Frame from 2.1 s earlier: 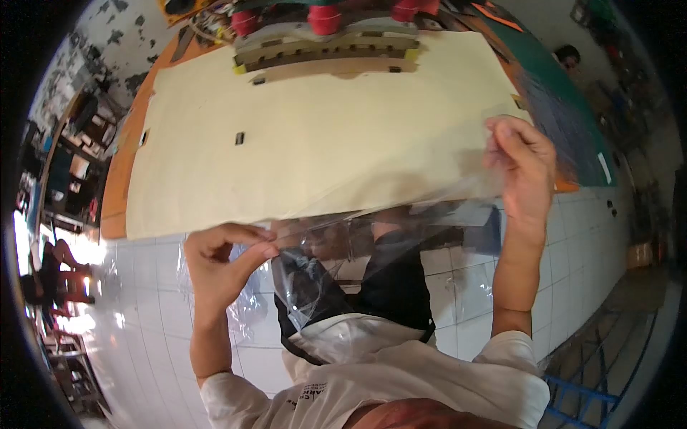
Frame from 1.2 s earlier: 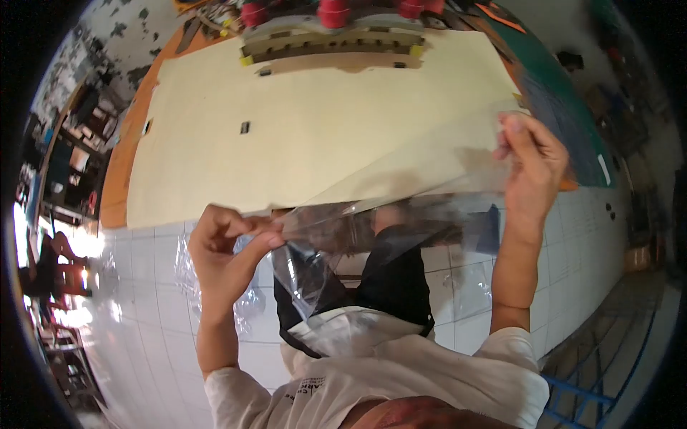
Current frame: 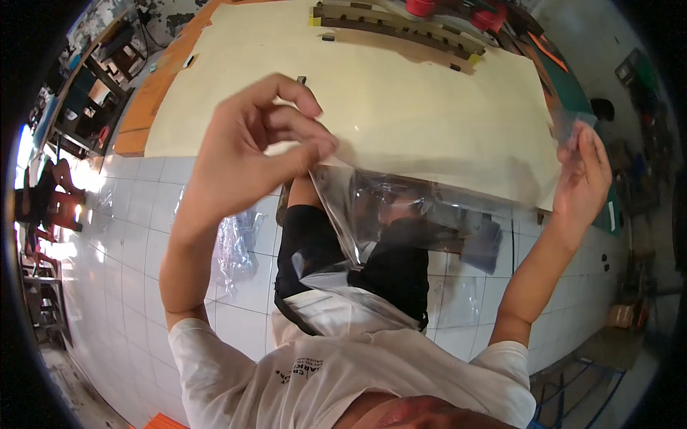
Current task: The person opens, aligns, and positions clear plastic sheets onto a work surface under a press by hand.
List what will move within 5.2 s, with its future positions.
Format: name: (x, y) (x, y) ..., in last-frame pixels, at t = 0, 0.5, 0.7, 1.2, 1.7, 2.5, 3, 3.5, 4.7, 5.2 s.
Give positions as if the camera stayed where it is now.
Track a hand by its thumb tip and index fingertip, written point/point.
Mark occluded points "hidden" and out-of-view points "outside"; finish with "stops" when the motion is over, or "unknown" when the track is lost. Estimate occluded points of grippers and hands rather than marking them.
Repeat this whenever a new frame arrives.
clear plastic sheet: (424, 198) (428, 200) (432, 200) (448, 213) (442, 219) (431, 208) (436, 199) (418, 214) (395, 189) (373, 148)
left hand: (323, 148)/(316, 117) (300, 120)/(280, 80) (320, 151)/(296, 116) (346, 219)/(371, 176) (336, 192)/(353, 182) (303, 170)/(320, 170) (265, 146)/(281, 150) (251, 149)/(271, 154) (293, 7)/(297, 36) (321, 35)/(318, 48)
right hand: (589, 132)/(578, 121) (597, 124)/(586, 112) (594, 135)/(585, 122) (610, 151)/(603, 136) (603, 155)/(595, 141) (575, 150)/(563, 143) (559, 148)/(546, 146) (570, 161)/(556, 160) (537, 107)/(529, 110) (469, 84)/(465, 86)

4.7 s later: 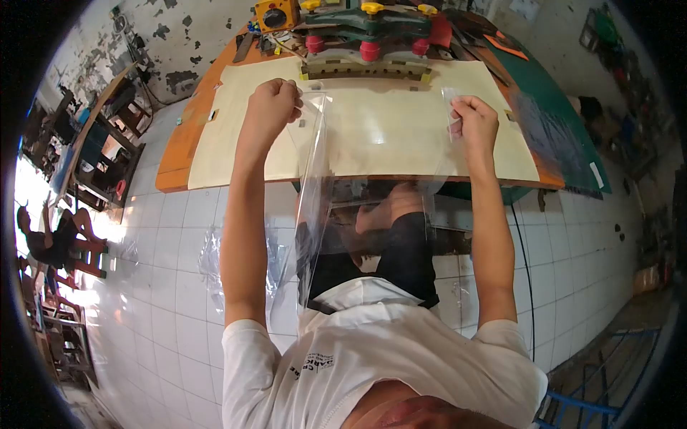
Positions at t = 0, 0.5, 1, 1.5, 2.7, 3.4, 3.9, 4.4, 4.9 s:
clear plastic sheet: (370, 177) (360, 162) (366, 156) (366, 157) (369, 138) (394, 129) (400, 164) (425, 185) (549, 194)
left hand: (292, 81)/(297, 97) (310, 89)/(310, 98) (319, 90)/(318, 99) (314, 91)/(311, 99) (305, 85)/(306, 93) (288, 83)/(284, 82) (386, 144)/(386, 140) (477, 172)/(492, 135) (445, 172)/(457, 135)
right hand: (456, 100)/(452, 104) (421, 99)/(419, 102) (424, 97)/(419, 102) (422, 98)/(421, 104) (433, 91)/(431, 92) (473, 82)/(468, 80) (423, 138)/(405, 126) (514, 180)/(520, 184) (659, 224)/(654, 217)

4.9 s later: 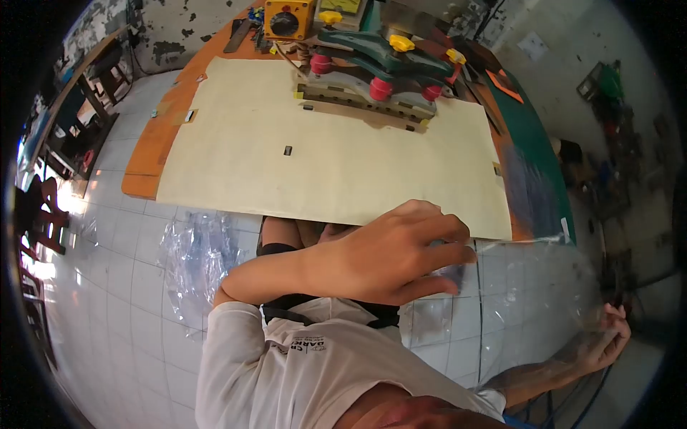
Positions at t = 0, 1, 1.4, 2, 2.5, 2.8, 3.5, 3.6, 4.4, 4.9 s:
clear plastic sheet: (526, 306) (387, 225) (377, 217) (377, 215) (375, 210) (383, 220) (384, 227) (384, 228) (388, 233) (388, 231)
left hand: (448, 293)/(468, 259) (352, 159)/(355, 156) (317, 139)/(317, 140) (275, 125)/(277, 131) (272, 130)/(277, 131) (294, 142)/(295, 142) (314, 149)/(319, 148) (313, 148)/(318, 149) (320, 156)/(327, 161) (314, 147)/(323, 159)
right hand: (612, 328)/(609, 322) (431, 214)/(433, 200) (443, 228)/(445, 219) (449, 197)/(442, 185) (460, 186)/(443, 184) (478, 187)/(464, 188) (495, 199)/(488, 195) (493, 204)/(488, 199) (496, 209)/(492, 206) (495, 208)/(492, 205)

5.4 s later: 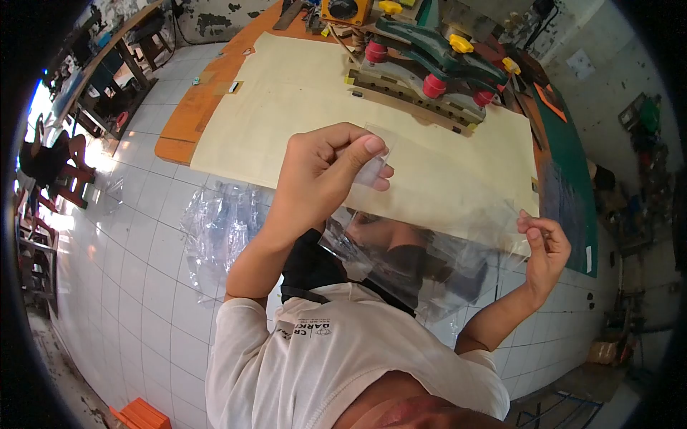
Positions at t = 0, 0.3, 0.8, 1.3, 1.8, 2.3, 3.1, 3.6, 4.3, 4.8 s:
clear plastic sheet: (432, 232) (433, 234) (434, 236) (432, 239) (424, 216) (414, 193) (405, 194) (411, 197) (429, 200) (417, 209)
left hand: (377, 140)/(382, 153) (380, 140)/(384, 156) (380, 140)/(386, 156) (376, 138)/(381, 152) (399, 81)/(393, 91) (405, 17)/(390, 28) outside/(357, 9) (322, 8)/(321, 29) (327, 55)/(329, 73) (351, 77)/(349, 93)
right hand: (531, 226)/(529, 221) (534, 230)/(533, 226) (537, 235)/(535, 229) (535, 233)/(535, 227) (486, 216)/(487, 200) (487, 198)/(485, 193) (474, 210)/(470, 203) (496, 203)/(484, 194) (517, 199)/(503, 192) (518, 179)/(507, 174)

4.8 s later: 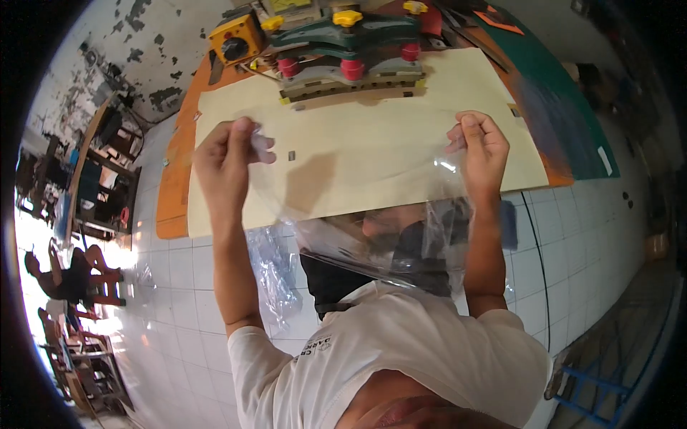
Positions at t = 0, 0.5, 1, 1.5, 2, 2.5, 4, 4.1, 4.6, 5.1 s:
clear plastic sheet: (365, 198) (379, 175) (378, 169) (377, 168) (378, 167) (379, 166) (374, 160) stops
left hand: (244, 117)/(257, 128) (286, 112)/(288, 129) (294, 112)/(292, 128) (294, 113)/(291, 123) stops
right hand: (467, 116)/(456, 117) (413, 102)/(411, 109) (404, 99)/(406, 104) (402, 98)/(409, 103) (403, 97)/(411, 102) (408, 97)/(415, 104) (412, 98)/(418, 104) (413, 98)/(418, 104) (410, 96)/(416, 101) (409, 95)/(418, 98)

